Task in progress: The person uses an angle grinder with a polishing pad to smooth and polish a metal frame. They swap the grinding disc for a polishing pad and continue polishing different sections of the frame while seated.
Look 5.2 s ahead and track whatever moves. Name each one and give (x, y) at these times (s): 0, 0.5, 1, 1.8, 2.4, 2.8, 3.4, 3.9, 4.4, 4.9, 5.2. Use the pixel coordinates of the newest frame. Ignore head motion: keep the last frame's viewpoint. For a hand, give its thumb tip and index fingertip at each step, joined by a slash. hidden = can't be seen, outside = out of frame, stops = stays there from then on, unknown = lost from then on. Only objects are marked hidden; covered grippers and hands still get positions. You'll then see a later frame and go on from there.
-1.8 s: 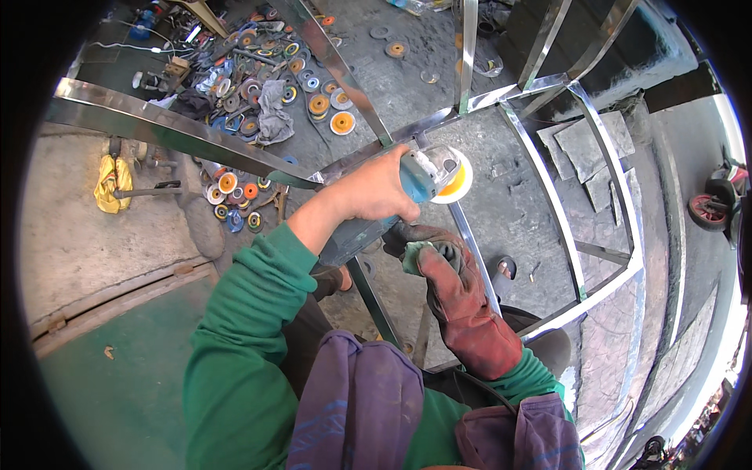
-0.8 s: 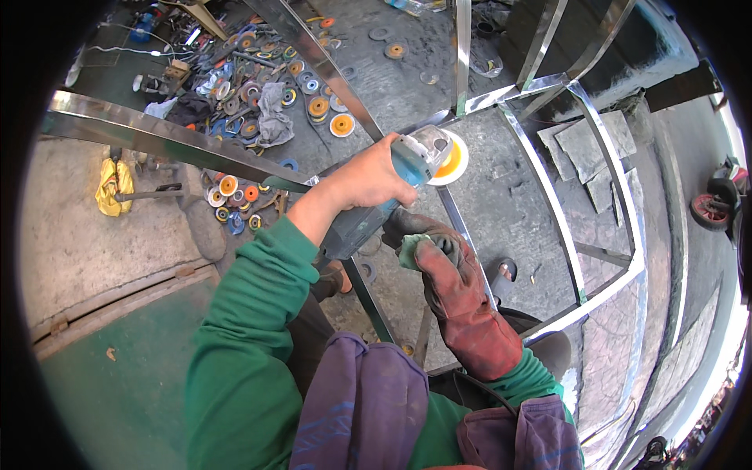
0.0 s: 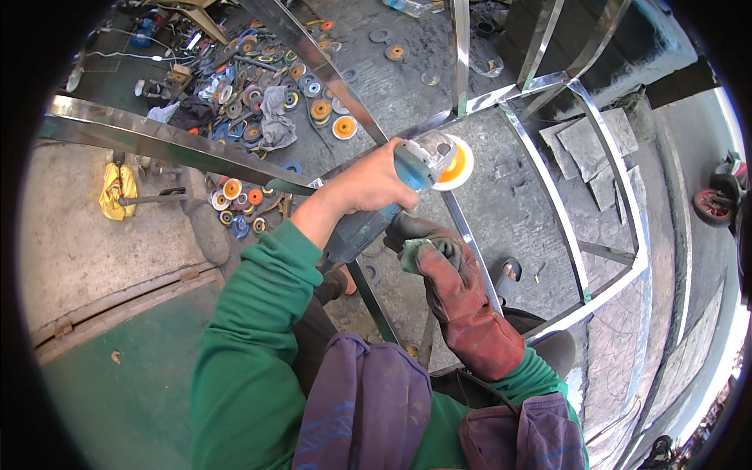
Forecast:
blue angle grinder with polishing pad: (402, 179) (403, 167) (396, 180) (419, 209) (416, 243) (472, 356) (471, 344) (417, 245) (451, 183) (541, 252) (549, 262)
green polishing compound block: (414, 254) (411, 251) (400, 259) (411, 276) (408, 355) (406, 440) (430, 444) (635, 301) (479, 293) (508, 295) (516, 302)
left hand: (411, 205)/(407, 152) (413, 188)/(403, 142) (401, 207)/(396, 153) (422, 237)/(422, 176) (414, 245)/(409, 184) (444, 349)/(466, 295) (446, 325)/(459, 267) (424, 272)/(420, 209) (459, 212)/(456, 155) (524, 271)/(546, 214) (532, 281)/(558, 223)
right hand: (426, 251)/(407, 228) (429, 247)/(411, 222) (414, 258)/(400, 235) (420, 286)/(414, 266) (418, 372)/(410, 359) (415, 450)/(411, 437) (434, 452)/(432, 439) (640, 310)/(637, 291) (494, 285)/(475, 289) (518, 288)/(503, 297) (527, 295)/(512, 287)

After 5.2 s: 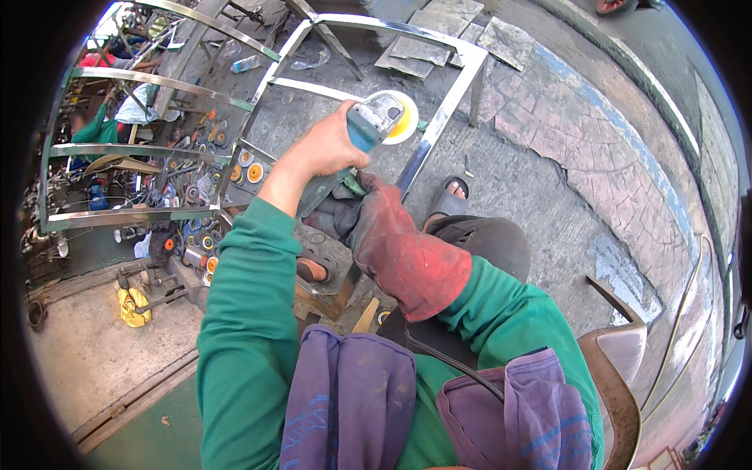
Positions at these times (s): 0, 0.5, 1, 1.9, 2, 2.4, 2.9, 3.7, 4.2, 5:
blue angle grinder with polishing pad: (360, 134) (368, 134) (370, 133) (382, 133) (386, 132) (389, 129) stops
green polishing compound block: (354, 184) (357, 183) (359, 181) (363, 182) (367, 183) (371, 183) hidden hidden hidden hidden
left hand: (361, 159)/(356, 105) (367, 161)/(361, 103) (369, 161)/(363, 103) (374, 163)/(370, 108) (378, 164)/(373, 108) (380, 165)/(377, 108) (384, 164)/(378, 107) stops
right hand: (360, 172)/(332, 175) (365, 167)/(346, 172) (368, 166)/(346, 170) (372, 166)/(351, 168) (369, 163)/(350, 165) (373, 160)/(354, 171) (378, 160)/(361, 172) (380, 162)/(363, 175) (379, 159)/(361, 172) (379, 160)/(365, 178)

